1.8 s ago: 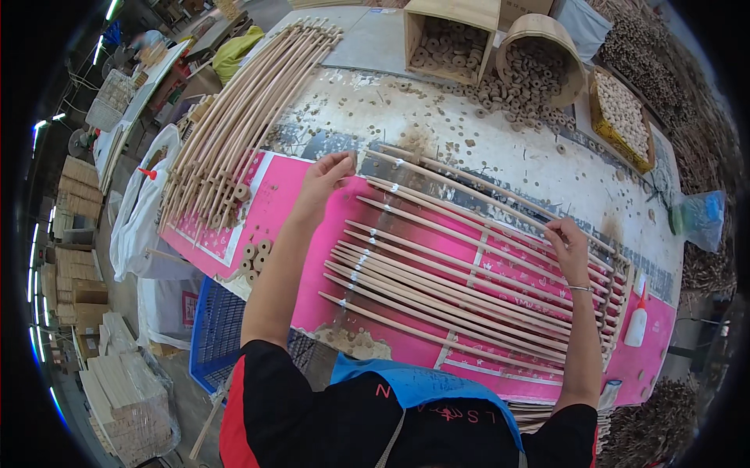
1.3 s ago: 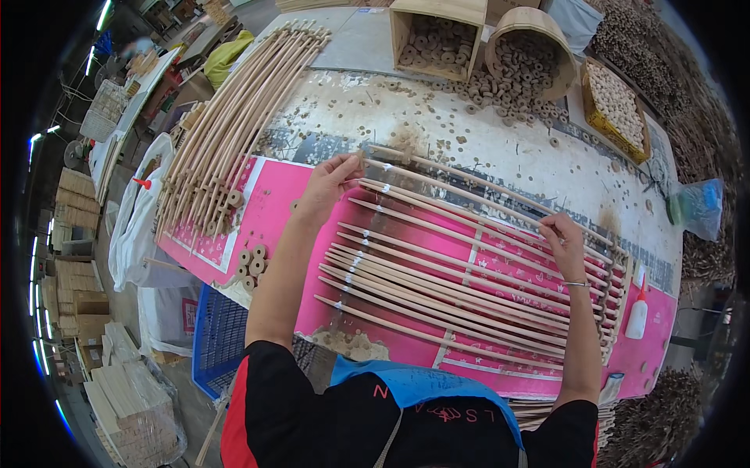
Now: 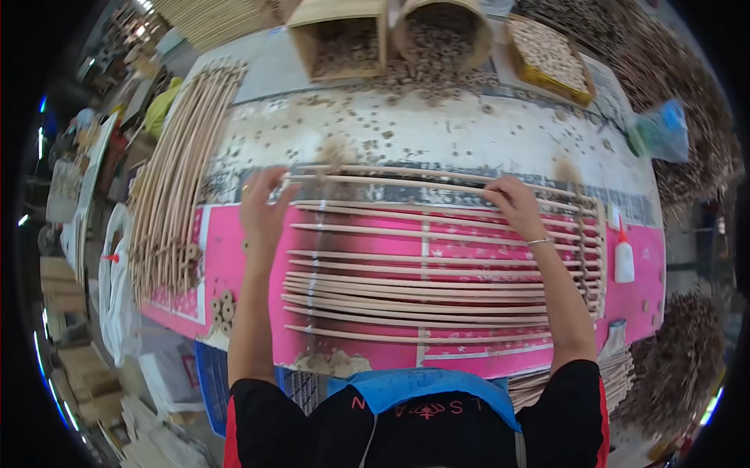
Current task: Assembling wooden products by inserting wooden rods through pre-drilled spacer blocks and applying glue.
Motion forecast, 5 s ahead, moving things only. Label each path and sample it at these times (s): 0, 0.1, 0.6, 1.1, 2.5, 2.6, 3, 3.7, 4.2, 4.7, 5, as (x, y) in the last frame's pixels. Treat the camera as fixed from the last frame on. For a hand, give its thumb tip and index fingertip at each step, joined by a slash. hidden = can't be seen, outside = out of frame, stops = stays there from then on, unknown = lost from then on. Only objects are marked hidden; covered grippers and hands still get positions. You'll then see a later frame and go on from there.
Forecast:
long wooden rod: (429, 208) (429, 208) (429, 208) (431, 208) (427, 194) stops
round wooden spacer ring: (289, 179) (318, 181) (329, 182) (333, 173) stops
round wooden spacer ring: (246, 246) (246, 246) (246, 246) hidden (306, 187) (307, 186) (314, 185) (322, 183) (327, 190) stops
left hand: (290, 188)/(281, 176) (313, 192)/(311, 166) (327, 194)/(327, 171) (280, 201)/(272, 181) (302, 178)/(268, 173) (304, 178)/(265, 174) (316, 178)/(272, 171) (307, 196)/(286, 167) (325, 200)/(323, 179) (253, 221)/(247, 206) (243, 289)/(234, 273)
right hand: (486, 194)/(488, 191) (486, 196)/(489, 193) (488, 194)/(491, 191) (480, 211)/(484, 209) (481, 210)/(485, 202) (481, 208)/(486, 200) (480, 200)/(483, 194) (476, 201)/(479, 194) (476, 199)/(478, 198) (468, 221)/(472, 213) (473, 218)/(474, 213)

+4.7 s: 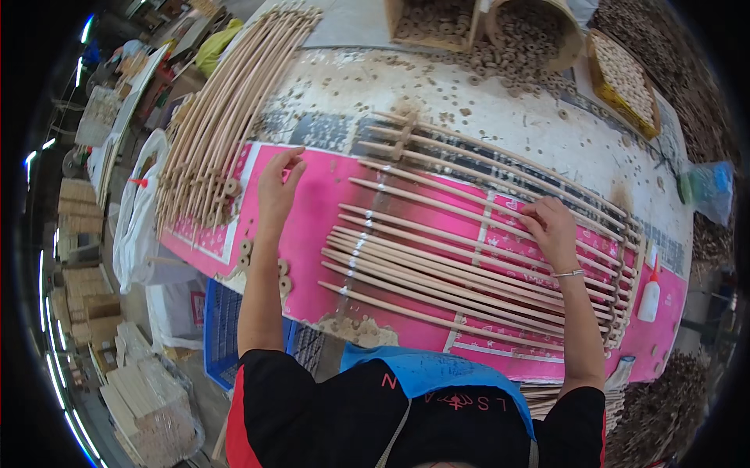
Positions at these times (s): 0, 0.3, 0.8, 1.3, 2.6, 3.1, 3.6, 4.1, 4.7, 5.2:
long wooden rod: (490, 205) (491, 216) (490, 214) (492, 217) (489, 195) stops
round wooden spacer ring: hidden hidden (281, 260) (281, 260) (345, 155) (344, 155) (365, 159) (378, 159) (388, 164) (395, 165)
left hand: (306, 167)/(302, 150) (278, 235)/(272, 217) (289, 266)/(278, 255) (291, 270)/(279, 253) (335, 148)/(348, 147) (339, 148)/(350, 145) (364, 152)/(330, 139) (371, 156)/(331, 134) (382, 176)/(389, 149) (360, 171)/(360, 145)

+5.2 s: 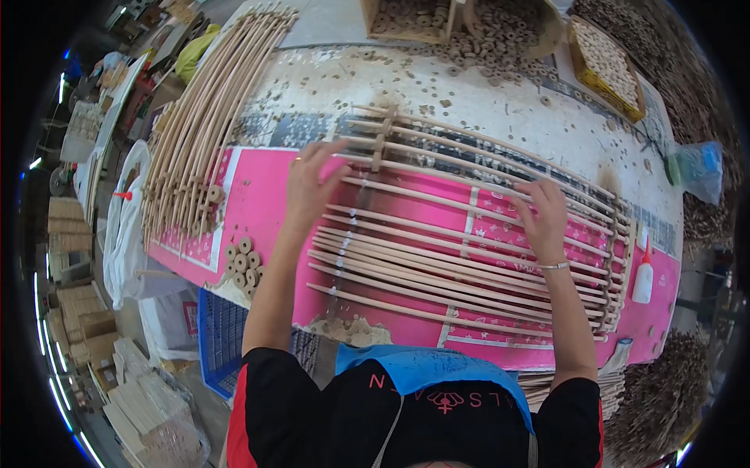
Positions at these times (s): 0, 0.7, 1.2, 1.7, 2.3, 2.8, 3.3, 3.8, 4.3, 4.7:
round wooden spacer ring: hidden (243, 243) (309, 180) (331, 179) (358, 177) (362, 177) (367, 180) stops
round wooden spacer ring: hidden hidden hidden hidden hidden hidden hidden hidden (256, 256) (280, 205)
left hand: (342, 169)/(341, 142) (256, 243)/(241, 237) (302, 178)/(311, 168) (328, 174)/(316, 155) (354, 175)/(318, 145) (354, 178)/(338, 148) (361, 189)/(365, 168) (306, 195)/(300, 178) (265, 260)/(250, 249) (284, 210)/(284, 201)
right hand: (514, 201)/(518, 191) (505, 220)/(508, 213) (508, 223)/(509, 217) (505, 221)/(506, 214) (500, 213)/(504, 208) (498, 208)/(501, 207) (499, 212)/(504, 209) (500, 226)/(503, 220) (494, 236)/(497, 233) (498, 232)/(500, 229)

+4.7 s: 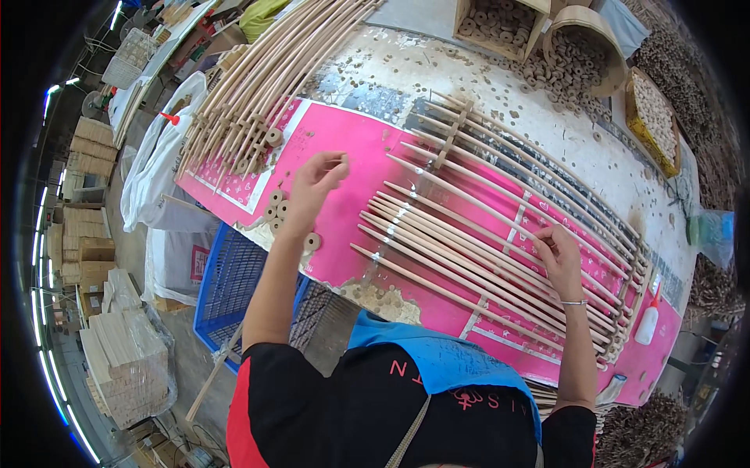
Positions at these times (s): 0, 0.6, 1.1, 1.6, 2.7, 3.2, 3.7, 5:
round wooden spacer ring: (345, 161) (405, 162) (421, 168) (428, 175) stops
round wooden spacer ring: hidden hidden hidden hidden (287, 207) (354, 172) (399, 182) (415, 196)
left hand: (345, 167)/(344, 161) (398, 160)/(380, 132) (415, 167)/(385, 128) (413, 185)/(419, 152) (293, 210)/(282, 193) (346, 170)/(353, 159) (391, 176)/(378, 147) (407, 207)/(415, 184)
right hand: (536, 241)/(538, 239) (534, 239)/(537, 235) (536, 233)/(538, 231) (530, 235)/(536, 231) (527, 249)/(531, 243) (532, 254)/(537, 248) (528, 254)/(532, 249) (521, 255)/(526, 252)

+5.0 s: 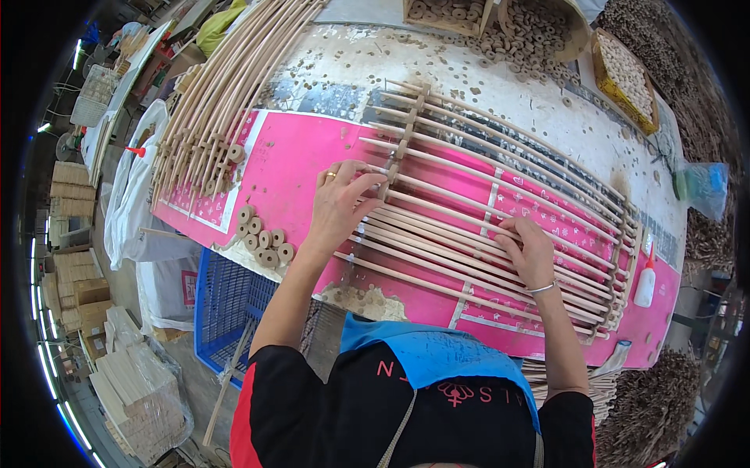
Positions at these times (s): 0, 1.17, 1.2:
left hand: (376, 202)/(381, 178) (278, 240)/(271, 218) (278, 242)/(272, 221)
right hand: (502, 234)/(507, 230) (503, 251)/(509, 245) (502, 253)/(509, 247)

